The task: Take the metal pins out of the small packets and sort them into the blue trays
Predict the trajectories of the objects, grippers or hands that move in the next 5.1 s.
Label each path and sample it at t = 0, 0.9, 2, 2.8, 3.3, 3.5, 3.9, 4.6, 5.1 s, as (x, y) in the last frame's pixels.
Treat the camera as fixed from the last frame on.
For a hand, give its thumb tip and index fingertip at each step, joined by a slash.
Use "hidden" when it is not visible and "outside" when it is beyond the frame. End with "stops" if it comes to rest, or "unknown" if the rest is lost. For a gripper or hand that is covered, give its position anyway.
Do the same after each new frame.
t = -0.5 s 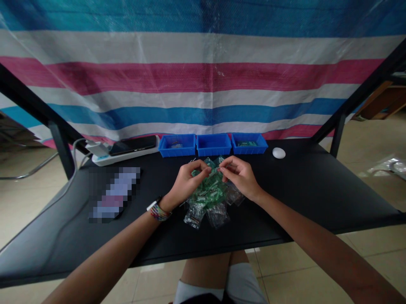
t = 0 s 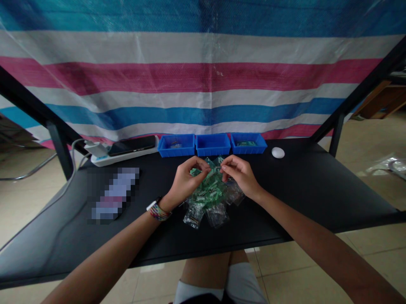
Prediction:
metal pin: (215, 168) (222, 141) hidden hidden hidden hidden hidden hidden hidden
small green packet: hidden hidden (207, 159) (207, 162) (209, 161) (210, 160) (247, 132) (245, 143) (243, 143)
left hand: (211, 169)/(208, 170) (205, 170)/(208, 163) (201, 156)/(204, 158) (200, 156)/(207, 166) (208, 163)/(208, 162) (209, 164)/(209, 163) (204, 163)/(204, 163) (204, 166)/(205, 165) (205, 167)/(206, 166)
right hand: (221, 166)/(223, 168) (225, 142)/(223, 143) (211, 164)/(213, 157) (219, 164)/(209, 165) (215, 161)/(213, 153) (211, 165)/(213, 163) (251, 135)/(247, 127) (253, 146)/(246, 148) (253, 143)/(246, 144)

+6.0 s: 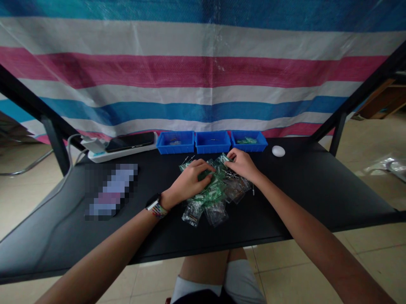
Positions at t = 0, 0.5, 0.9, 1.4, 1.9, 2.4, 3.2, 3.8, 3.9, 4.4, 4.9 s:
small green packet: (223, 160) (213, 160) (211, 160) (211, 162) (210, 163) (209, 164) (209, 164) (210, 159) (210, 158) (208, 162) (209, 161)
left hand: (211, 176)/(216, 174) (211, 166)/(208, 164) (208, 161)/(203, 166) (209, 162)/(206, 168) (209, 163)/(207, 168) (208, 164)/(204, 171) (203, 157)/(201, 170) (205, 160)/(204, 167) (204, 159)/(203, 166) (204, 156)/(200, 172) (206, 160)/(206, 166)
right hand: (225, 163)/(227, 159) (216, 164)/(215, 155) (217, 156)/(216, 160) (213, 162)/(217, 166) (212, 162)/(216, 165) (210, 165)/(215, 167) (212, 162)/(216, 162) (218, 159)/(213, 153) (220, 155)/(216, 145) (211, 162)/(215, 163) (216, 162)/(210, 158)

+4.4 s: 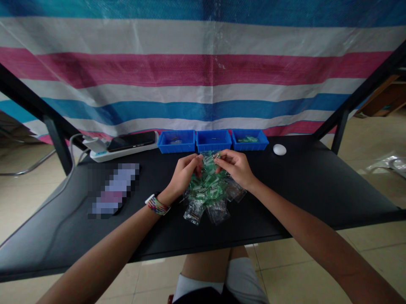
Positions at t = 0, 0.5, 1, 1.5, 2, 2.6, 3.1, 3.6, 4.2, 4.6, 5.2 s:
small green packet: (209, 160) (210, 160) (213, 155) (247, 140) stops
small clear packet: hidden (240, 182) (240, 182) (240, 182) (240, 182) (243, 162) (212, 162) (213, 159) (209, 161) (210, 159) (211, 159)
left hand: (204, 155)/(201, 170) (207, 159)/(206, 165) (210, 160)/(210, 152) (206, 162)/(213, 153) (219, 180)/(226, 174) (219, 178)/(223, 173) (212, 165)/(210, 169) (210, 162)/(206, 174) (204, 155)/(209, 173) (209, 159)/(209, 167) (207, 157)/(203, 173)
right hand: (212, 160)/(216, 161) (217, 161)/(211, 156) (215, 157)/(212, 153) (251, 133)/(248, 125) (239, 169)/(241, 168) (241, 156)/(245, 155) (217, 163)/(217, 156) (217, 160)/(219, 158) (216, 161)/(215, 162) (220, 156)/(217, 149) (215, 160)/(216, 159)

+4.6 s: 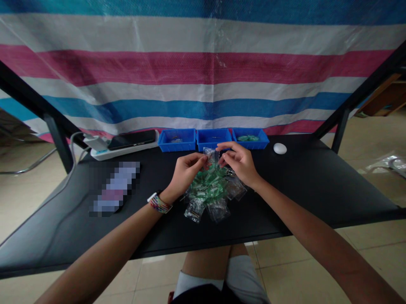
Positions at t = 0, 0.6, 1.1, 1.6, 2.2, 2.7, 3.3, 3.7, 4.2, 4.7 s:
small clear packet: (211, 157) (212, 157) (211, 158) (197, 147) (175, 139) stops
small green packet: hidden hidden hidden hidden (212, 164) (212, 164) (214, 152) (211, 156) (211, 158) (210, 155)
left hand: (209, 157)/(210, 165) (207, 155)/(204, 171) (209, 158)/(210, 164) (195, 146)/(194, 149) (169, 138)/(169, 135) (181, 145)/(182, 144) (210, 161)/(207, 167) (208, 161)/(204, 170) (200, 149)/(205, 170) (207, 157)/(205, 161)
right hand: (220, 155)/(217, 148) (215, 158)/(217, 158) (221, 157)/(213, 160) (224, 151)/(221, 147) (226, 155)/(222, 154) (222, 163)/(218, 158) (221, 155)/(224, 143) (216, 159)/(215, 154) (217, 157)/(215, 156) (222, 154)/(216, 147)

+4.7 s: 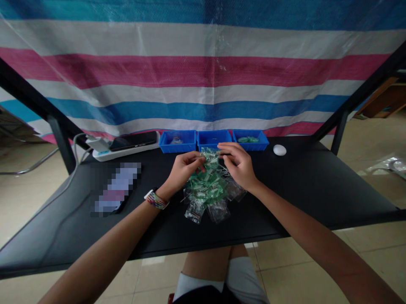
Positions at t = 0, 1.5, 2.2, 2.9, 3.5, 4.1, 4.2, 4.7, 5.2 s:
small green packet: (211, 156) (212, 157) (252, 139) stops
small green packet: hidden hidden (215, 164) (214, 162) (223, 159) (212, 159) (212, 157) (207, 161) (214, 154)
left hand: (208, 159)/(206, 163) (209, 158)/(209, 156) (203, 161)/(206, 158) (207, 170)/(213, 170) (207, 170)/(213, 171) (210, 164)/(209, 165) (209, 162)/(206, 163) (202, 158)/(207, 156) (202, 152)/(205, 171)
right hand: (223, 155)/(217, 149) (217, 157)/(217, 154) (260, 139)/(252, 137) (218, 163)/(211, 163) (222, 159)/(223, 150) (215, 159)/(217, 154) (219, 154)/(218, 153) (215, 158)/(212, 157) (219, 156)/(223, 153)

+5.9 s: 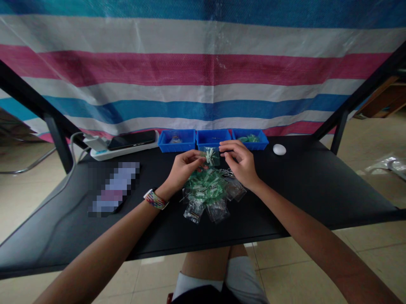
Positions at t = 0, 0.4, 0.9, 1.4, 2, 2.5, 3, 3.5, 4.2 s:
small green packet: (213, 156) (212, 157) (241, 138) stops
metal pin: hidden hidden hidden (232, 169) (227, 161) (214, 164) (213, 159) stops
left hand: (208, 159)/(206, 159) (209, 160)/(207, 159) (203, 156)/(205, 159) (205, 160)/(206, 162) (206, 160)/(207, 163) (207, 160)/(209, 168) (210, 162)/(206, 164) (209, 163)/(204, 160) (209, 161)/(204, 165)
right hand: (223, 152)/(219, 150) (215, 157)/(215, 154) (249, 138)/(245, 135) (236, 169)/(233, 169) (230, 165)/(225, 163) (216, 164)/(214, 161) (220, 154)/(220, 159) (215, 162)/(218, 163) (215, 161)/(219, 161)

